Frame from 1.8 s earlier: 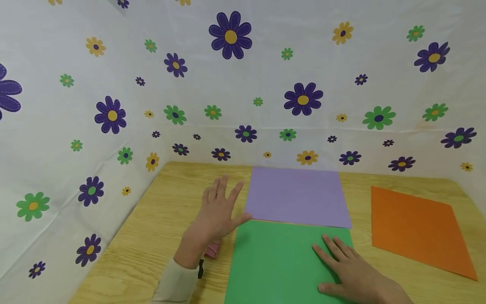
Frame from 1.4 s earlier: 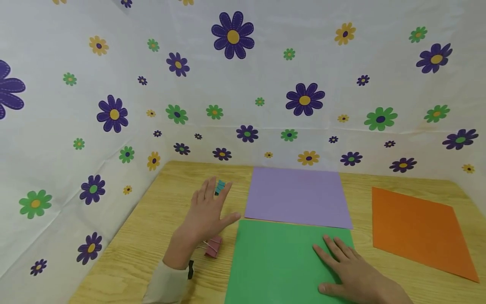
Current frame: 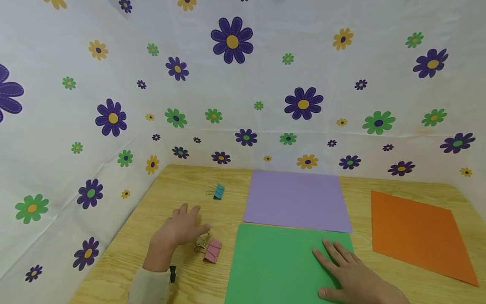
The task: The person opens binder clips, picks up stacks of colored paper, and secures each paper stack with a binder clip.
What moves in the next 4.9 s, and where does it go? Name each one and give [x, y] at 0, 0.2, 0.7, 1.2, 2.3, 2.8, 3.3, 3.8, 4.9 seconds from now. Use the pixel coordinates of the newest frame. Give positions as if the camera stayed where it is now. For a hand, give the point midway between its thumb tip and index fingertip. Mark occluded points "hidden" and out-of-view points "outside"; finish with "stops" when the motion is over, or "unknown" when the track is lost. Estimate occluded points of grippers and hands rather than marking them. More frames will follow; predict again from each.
yellow binder clip: [202, 242] [202, 242] [202, 242] [202, 240] [200, 229] [203, 225] stops
left hand: [200, 213] [198, 216] [198, 221] [197, 226] [193, 218] [195, 212] stops

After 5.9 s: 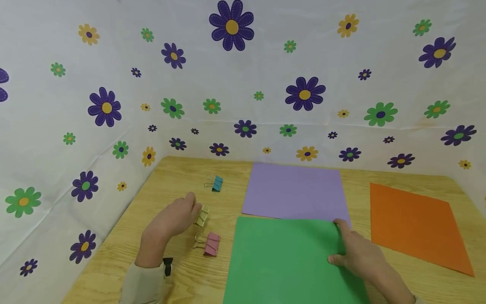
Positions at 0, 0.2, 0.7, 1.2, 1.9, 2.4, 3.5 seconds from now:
green paper stack: [293, 263] [293, 262] [294, 263] [294, 262] [296, 261] [300, 260] [312, 253]
yellow binder clip: [201, 218] [201, 217] [202, 218] [202, 218] [203, 218] [204, 218] [206, 178]
left hand: [193, 205] [192, 204] [194, 205] [195, 206] [195, 206] [194, 205] [190, 183]
right hand: [318, 234] [321, 230] [322, 227] [322, 228] [330, 232] [328, 239] [336, 229]

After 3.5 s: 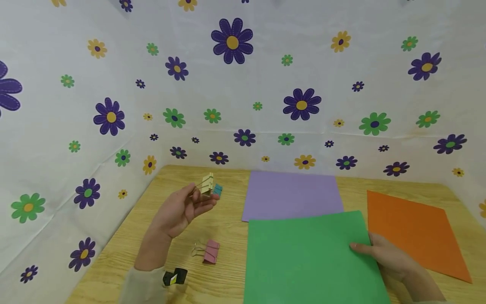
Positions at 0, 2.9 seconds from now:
yellow binder clip: [207, 184] [205, 165]
left hand: [191, 189] [193, 165]

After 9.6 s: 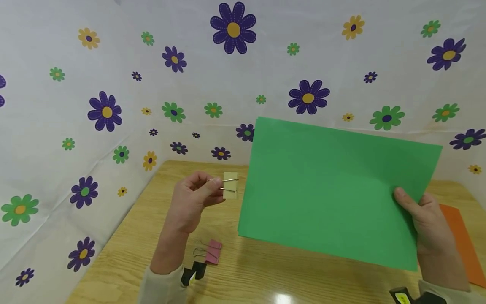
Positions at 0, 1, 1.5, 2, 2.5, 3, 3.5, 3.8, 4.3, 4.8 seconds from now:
green paper stack: [336, 191] [334, 192] [334, 193] [332, 195] [329, 196] [325, 196] [322, 200] stops
yellow binder clip: [230, 185] [236, 187] [235, 186] [237, 190] [239, 190] stops
left hand: [213, 181] [218, 183] [216, 182] [219, 185] [221, 186] [221, 186] [225, 187] stops
right hand: [376, 186] [373, 186] [373, 188] [371, 188] [368, 187] [364, 188] [361, 189] stops

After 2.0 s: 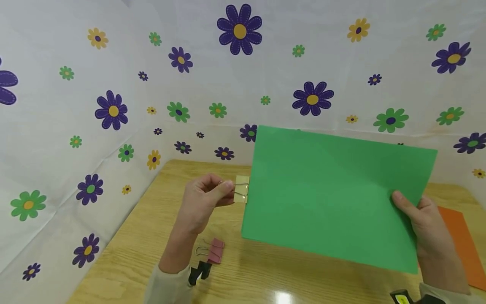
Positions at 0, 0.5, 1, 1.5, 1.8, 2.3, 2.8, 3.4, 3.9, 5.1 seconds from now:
green paper stack: [336, 196] [333, 197] [329, 197] [326, 200] [326, 201] [325, 201] [323, 199] [323, 200] [320, 204] [320, 208]
right hand: [374, 189] [371, 188] [368, 190] [365, 191] [365, 190] [366, 190] [364, 192] [362, 192] [357, 200] [357, 207]

